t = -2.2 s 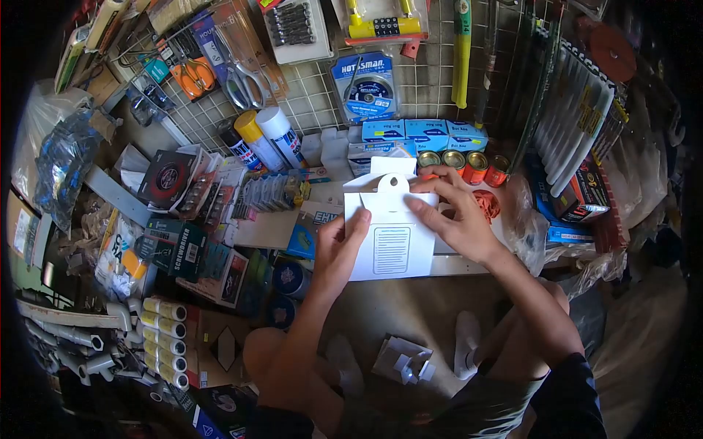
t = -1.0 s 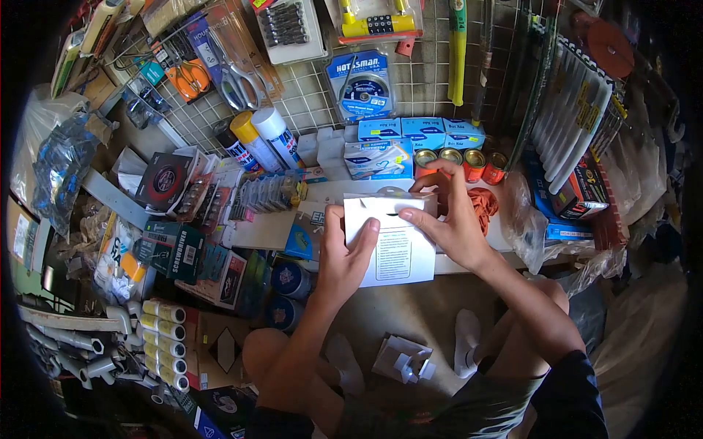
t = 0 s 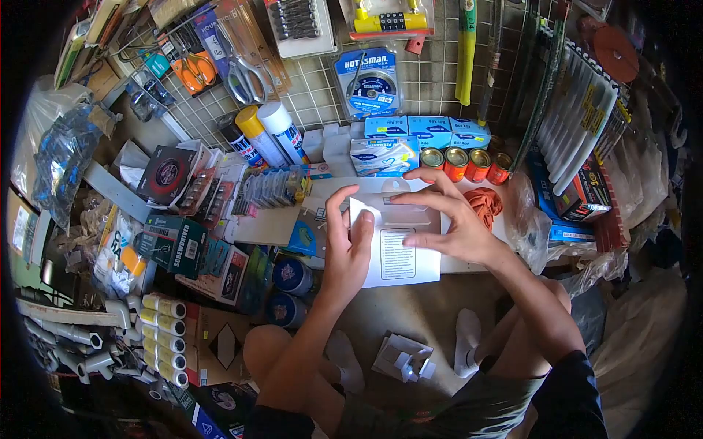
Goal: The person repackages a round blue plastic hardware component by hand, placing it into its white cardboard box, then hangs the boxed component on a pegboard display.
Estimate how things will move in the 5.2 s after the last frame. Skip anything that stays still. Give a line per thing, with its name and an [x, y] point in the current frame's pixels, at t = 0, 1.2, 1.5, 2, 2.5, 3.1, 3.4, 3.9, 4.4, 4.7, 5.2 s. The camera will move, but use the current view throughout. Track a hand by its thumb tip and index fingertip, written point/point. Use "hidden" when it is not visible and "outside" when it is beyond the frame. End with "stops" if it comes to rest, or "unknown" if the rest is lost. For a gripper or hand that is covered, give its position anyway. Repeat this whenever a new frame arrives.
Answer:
white and blue EHWA cardboard box: [395, 244] [405, 252] [405, 254] [403, 251] [402, 251] [403, 250] [400, 241] [316, 207] [332, 230] stops
left hand: [371, 215]/[355, 186] [383, 226]/[373, 196] [385, 224]/[376, 196] [381, 221]/[367, 193] [369, 221]/[359, 199] [386, 230]/[386, 215] [373, 216]/[372, 204] [322, 204]/[319, 185] [371, 241]/[348, 202] [356, 234]/[325, 194] [354, 233]/[326, 194]
right hand: [407, 242]/[397, 209] [404, 249]/[395, 206] [406, 237]/[400, 203] [405, 229]/[403, 217] [406, 231]/[407, 218] [408, 239]/[412, 220] [415, 210]/[422, 184] [428, 219]/[430, 201] [434, 234]/[436, 216] [440, 236]/[443, 221] [432, 239]/[434, 223]

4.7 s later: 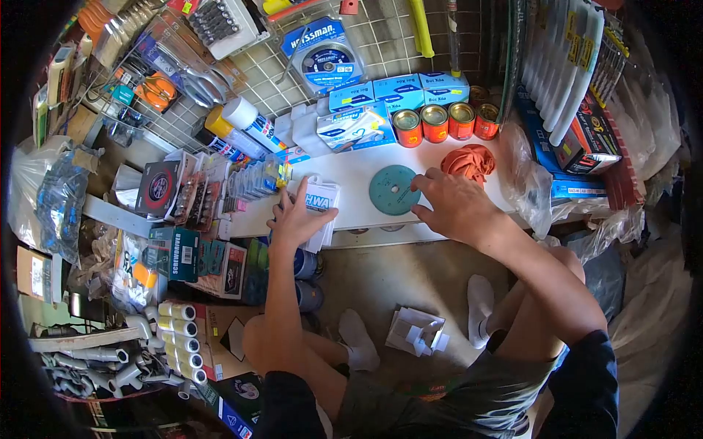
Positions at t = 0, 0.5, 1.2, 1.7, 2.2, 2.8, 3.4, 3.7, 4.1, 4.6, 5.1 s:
white and blue EHWA cardboard box: [311, 213] [313, 210] [313, 210] [291, 211] stops
white and blue EHWA cardboard box: [420, 334] [420, 334] [420, 334] [420, 334] [420, 332] [386, 241] [334, 214] [284, 215] [277, 229] [320, 231] [327, 186]
left hand: [337, 213]/[302, 177] [334, 213]/[302, 178] [336, 217]/[302, 180] [400, 253]/[403, 242] [415, 338]/[412, 330] [365, 245]/[366, 239] [295, 206]/[298, 204] [242, 194]/[232, 190] [261, 189]/[255, 180] [277, 189]/[293, 176] [312, 182]/[270, 157]
right hand: [417, 207]/[421, 189] [409, 212]/[411, 192] [416, 216]/[417, 195] [435, 238]/[436, 223] [443, 242]/[441, 233] [405, 242]/[389, 203] [350, 192]/[357, 190] [391, 191]/[399, 160] [395, 254]/[345, 221] [354, 241]/[373, 205] [386, 183]/[389, 177]

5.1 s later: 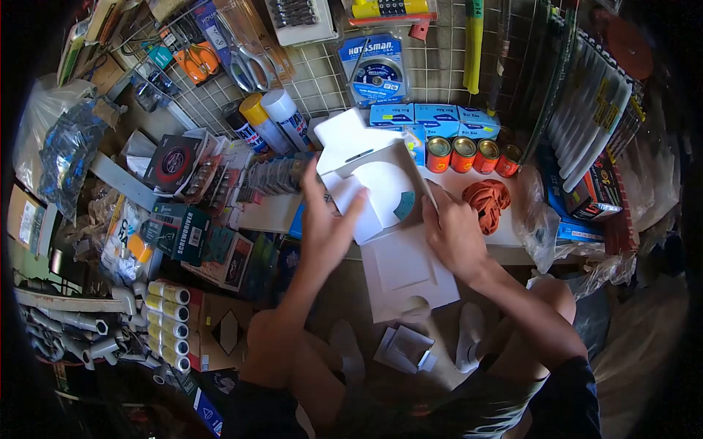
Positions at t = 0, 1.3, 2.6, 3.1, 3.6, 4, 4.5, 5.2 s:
white and blue EHWA cardboard box: [376, 194] [334, 187] [374, 195] [392, 200] [389, 204] [395, 205] [384, 199] [393, 203]
round teal disc: [405, 205] [413, 209] [403, 217] [408, 201] [403, 202] [399, 202] [376, 196] [390, 197]
left hand: [362, 187]/[318, 155] [280, 191]/[287, 171] [328, 194]/[337, 176] [367, 207]/[358, 180] [366, 210]/[357, 183] [370, 208]/[358, 183] [351, 200]/[342, 173] [364, 207]/[351, 179]
right hand: [425, 202]/[426, 196] [408, 233]/[404, 181] [412, 200]/[408, 186] [421, 182]/[418, 177] [409, 183]/[404, 172] [411, 179]/[416, 175] [410, 225]/[393, 219] [402, 207]/[408, 174]

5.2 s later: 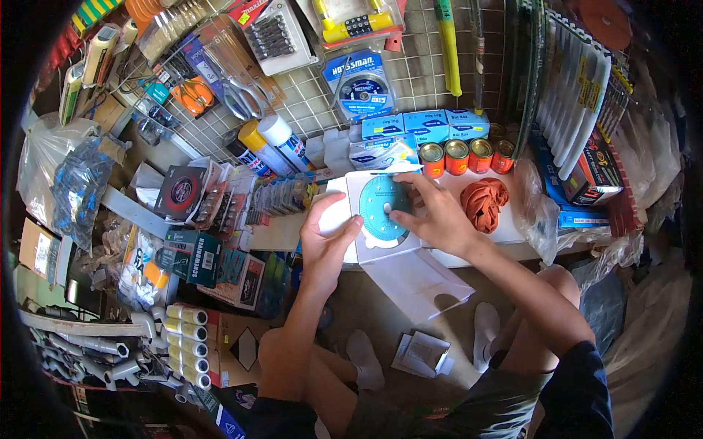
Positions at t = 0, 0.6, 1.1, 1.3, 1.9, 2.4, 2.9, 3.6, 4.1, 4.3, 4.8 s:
white and blue EHWA cardboard box: [382, 214] [382, 217] [376, 209] [384, 213] [373, 204] [373, 205] [387, 223] [383, 225] [385, 223] [388, 224] [380, 228]
round teal disc: [387, 207] [389, 214] [378, 206] [384, 211] [371, 203] hidden hidden hidden hidden hidden hidden
left hand: [359, 220]/[344, 195] [362, 221]/[350, 202] [346, 214]/[325, 187] [352, 216]/[320, 192] [351, 213]/[346, 194] [328, 209]/[338, 199] [331, 205]/[354, 214] [354, 211]/[358, 214] [354, 213]/[344, 195] [358, 213]/[354, 197] [349, 213]/[349, 201]
right hand: [396, 216]/[399, 184] [400, 222]/[397, 191] [409, 185]/[402, 186] [403, 201]/[411, 186] [411, 210]/[405, 170] [402, 195]/[398, 185] [418, 175]/[396, 162] [404, 204]/[396, 184] [406, 203]/[397, 184] [401, 206]/[410, 154] [394, 221]/[386, 196]

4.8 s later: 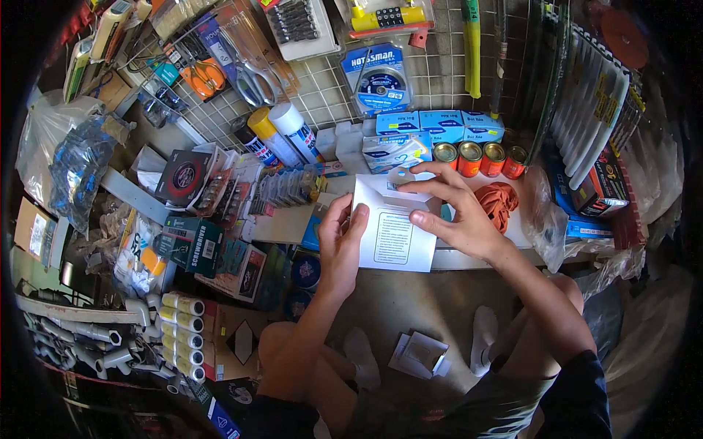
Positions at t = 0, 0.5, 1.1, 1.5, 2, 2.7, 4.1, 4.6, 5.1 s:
white and blue EHWA cardboard box: [395, 225] [399, 226] [402, 228] [397, 231] [404, 230] [405, 232] [401, 227] [414, 227] [402, 213]
left hand: [364, 208]/[364, 195] [368, 209]/[367, 196] [373, 210]/[370, 197] [373, 217]/[370, 201] [381, 221]/[378, 203] [389, 219]/[387, 215] [383, 207]/[381, 208] [398, 203]/[395, 201] [386, 195]/[381, 189]
right hand: [413, 219]/[404, 193] [408, 236]/[404, 196] [415, 217]/[400, 191] [413, 222]/[404, 175] [416, 225]/[408, 181] [415, 223]/[407, 190] [404, 211]/[417, 187] [417, 205]/[425, 176] [410, 195]/[416, 172]

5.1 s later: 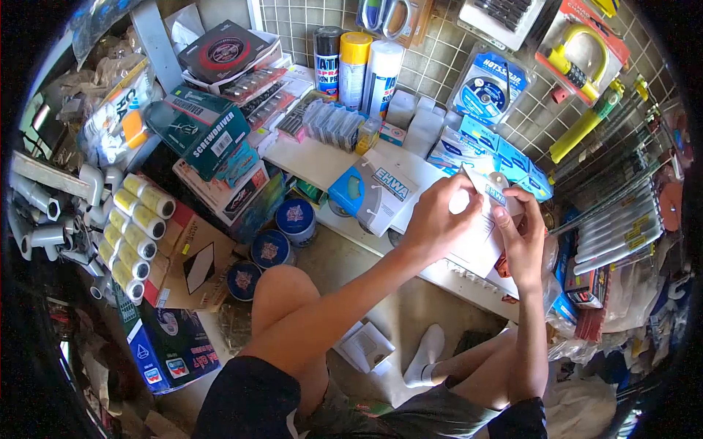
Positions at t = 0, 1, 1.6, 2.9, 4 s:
white and blue EHWA cardboard box: [371, 193] [392, 197] [394, 177] [386, 193] [386, 193]
white and blue EHWA cardboard box: [479, 223] [528, 225] [526, 227] [470, 241] [475, 226]
left hand: [480, 200]/[475, 191] [396, 215]/[394, 168] [390, 195]/[385, 151] [475, 214]/[457, 197] [461, 197]/[462, 205]
right hand: [494, 212]/[505, 195] [565, 207]/[546, 203] [562, 209]/[543, 206] [487, 222]/[497, 204] [507, 214]/[496, 215]

